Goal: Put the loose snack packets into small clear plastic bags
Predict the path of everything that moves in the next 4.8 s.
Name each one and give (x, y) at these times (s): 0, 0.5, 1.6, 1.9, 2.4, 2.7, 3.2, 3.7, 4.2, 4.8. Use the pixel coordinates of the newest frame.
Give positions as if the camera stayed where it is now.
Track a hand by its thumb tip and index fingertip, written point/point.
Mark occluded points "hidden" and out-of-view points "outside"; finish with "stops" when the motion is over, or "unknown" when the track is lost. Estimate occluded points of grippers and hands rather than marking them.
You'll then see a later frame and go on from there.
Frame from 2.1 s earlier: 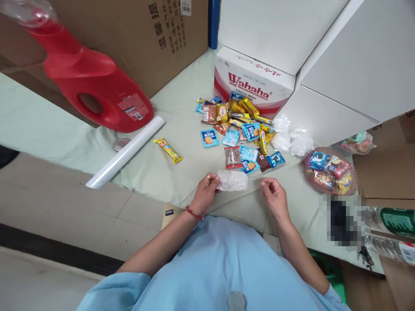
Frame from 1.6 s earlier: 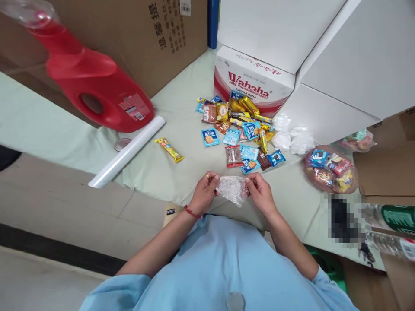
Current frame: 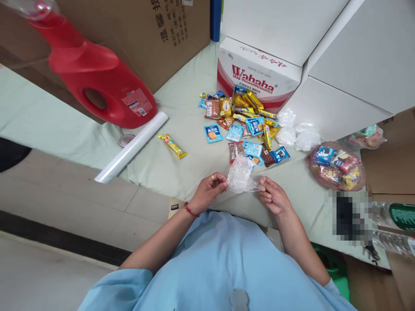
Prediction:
clear plastic wrap: (241, 176) (240, 179) (243, 176) (237, 179) (240, 186) (239, 186) (248, 182) (246, 189) (237, 181) (237, 181)
left hand: (229, 183)/(226, 184) (231, 184)/(227, 187) (231, 177)/(233, 177) (219, 167)/(218, 168) (227, 168)/(225, 178) (233, 174)/(229, 181) (231, 171)/(230, 172) (238, 185)/(236, 181) (212, 164)/(218, 166) (214, 165)/(210, 168)
right hand: (260, 182)/(262, 184) (253, 177)/(253, 171) (257, 181)/(259, 182) (259, 183)/(261, 184) (264, 188)/(265, 190) (266, 187)/(267, 189) (267, 187)/(268, 188) (268, 189)/(268, 191) (274, 186)/(275, 188) (279, 187)/(278, 188)

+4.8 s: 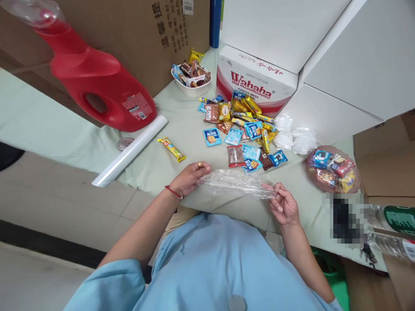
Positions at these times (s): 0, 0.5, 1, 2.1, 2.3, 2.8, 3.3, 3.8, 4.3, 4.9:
clear plastic wrap: (236, 184) (231, 183) (223, 185) (237, 195) (237, 199) (238, 193) (233, 196) (234, 195) stops
left hand: (213, 168)/(209, 171) (198, 159)/(191, 157) (224, 188)/(225, 192) (221, 188)/(223, 183) (214, 172)/(216, 176) (233, 206)/(228, 185) (205, 164)/(206, 174) (203, 171)/(205, 175) (201, 173)/(205, 171) (222, 197)/(227, 186)
right hand: (277, 190)/(276, 191) (259, 204)/(259, 206) (243, 217)/(235, 206) (254, 185)/(254, 188) (260, 196)/(259, 198) (247, 183)/(242, 183) (257, 181)/(257, 186) (264, 180)/(261, 188) (261, 176)/(261, 173) (257, 163)/(252, 164)

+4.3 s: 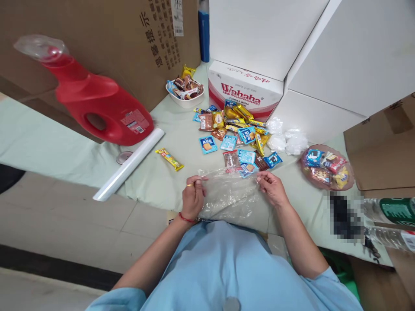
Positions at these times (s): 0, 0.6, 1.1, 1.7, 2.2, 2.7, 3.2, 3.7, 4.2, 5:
clear plastic wrap: (232, 196) (233, 198) (232, 199) (231, 199) (211, 201) (219, 194) (218, 201) (221, 199) (227, 197) (235, 202)
left hand: (199, 180)/(203, 178) (220, 202)/(225, 191) (219, 207)/(224, 194) (219, 208)/(225, 197) (181, 164)/(203, 164) (222, 179)/(222, 179) (202, 179)/(209, 181) (192, 178)/(193, 189) (202, 182)/(196, 184) (215, 197)/(217, 192)
right hand: (257, 178)/(257, 176) (251, 166)/(248, 168) (224, 173)/(227, 175) (226, 163)/(233, 166) (224, 185)/(224, 186) (234, 168)/(231, 157) (235, 180)/(237, 179) (248, 182)/(249, 180) (254, 182)/(255, 182) (263, 198)/(262, 199)

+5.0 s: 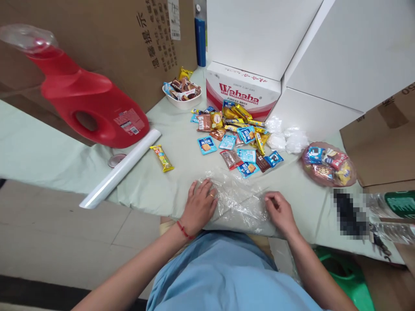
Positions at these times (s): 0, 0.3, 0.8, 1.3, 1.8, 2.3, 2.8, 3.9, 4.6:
light blue snack packet: (246, 155) (246, 155) (245, 154) (256, 164) (252, 174) (266, 163) hidden (277, 161) (229, 192)
blue biscuit packet: (247, 169) (247, 169) (247, 169) (247, 169) (252, 176) (269, 165) hidden (278, 163) (232, 194)
light blue snack packet: (228, 142) (228, 142) (228, 142) (228, 142) (228, 142) (228, 142) hidden (275, 159) (229, 190)
left hand: (217, 198)/(218, 194) (216, 200)/(222, 189) (214, 203)/(221, 189) (216, 203)/(221, 190) (214, 202)/(221, 189) (215, 202)/(221, 188) (215, 201)/(220, 188) (214, 201)/(219, 185) (209, 206)/(209, 185)
right hand: (268, 197)/(266, 198) (252, 180)/(251, 178) (248, 160)/(243, 147) (256, 161)/(251, 162) (257, 177)/(254, 170) (266, 167)/(267, 167) unknown

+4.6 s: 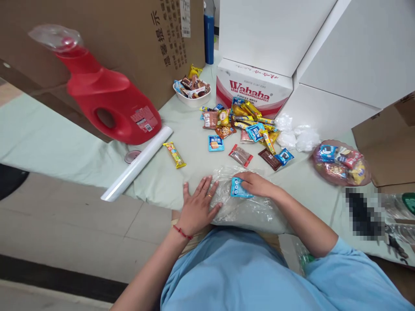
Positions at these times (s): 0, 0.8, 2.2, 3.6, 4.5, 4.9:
clear plastic wrap: (241, 199) (248, 199) (240, 200) (235, 195) (232, 191) (232, 182)
left hand: (220, 202)/(220, 182) (219, 208)/(225, 191) (206, 230)/(205, 233) (214, 184)/(220, 175) (196, 187)/(210, 180) (192, 189)/(205, 177)
right hand: (242, 183)/(232, 181) (242, 179)/(237, 181) (241, 178)/(231, 169) (248, 186)/(243, 181) (242, 172)/(236, 168) (249, 141)/(251, 143)

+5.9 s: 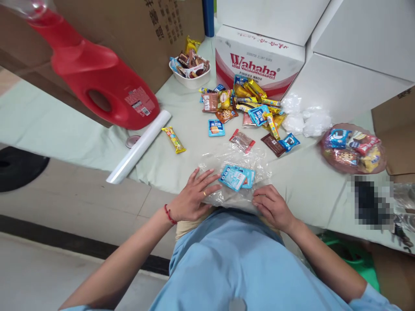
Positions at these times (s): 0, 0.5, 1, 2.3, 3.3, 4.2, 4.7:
clear plastic wrap: (235, 180) (235, 168) (238, 164) (239, 165) (230, 173) (244, 176) (235, 173)
light blue snack packet: (236, 178) (236, 175) (240, 164) (237, 167) (228, 173) (237, 168) (225, 169)
blue biscuit packet: (246, 179) (246, 175) (247, 166) hidden hidden hidden hidden
light blue snack packet: (232, 177) (230, 174) (237, 162) (234, 167) (226, 173) (235, 167) (221, 168)
left hand: (209, 202)/(222, 188) (216, 163)/(217, 170) (223, 159)/(220, 163) (223, 159)/(224, 156) (209, 171)/(216, 173) (244, 190)/(249, 177) (240, 188)/(245, 183)
right hand: (257, 203)/(250, 203) (259, 167)/(257, 170) (259, 166)/(256, 170) (243, 150)/(241, 141) (246, 179)/(235, 172) (266, 172)/(263, 163) (242, 164)/(243, 167)

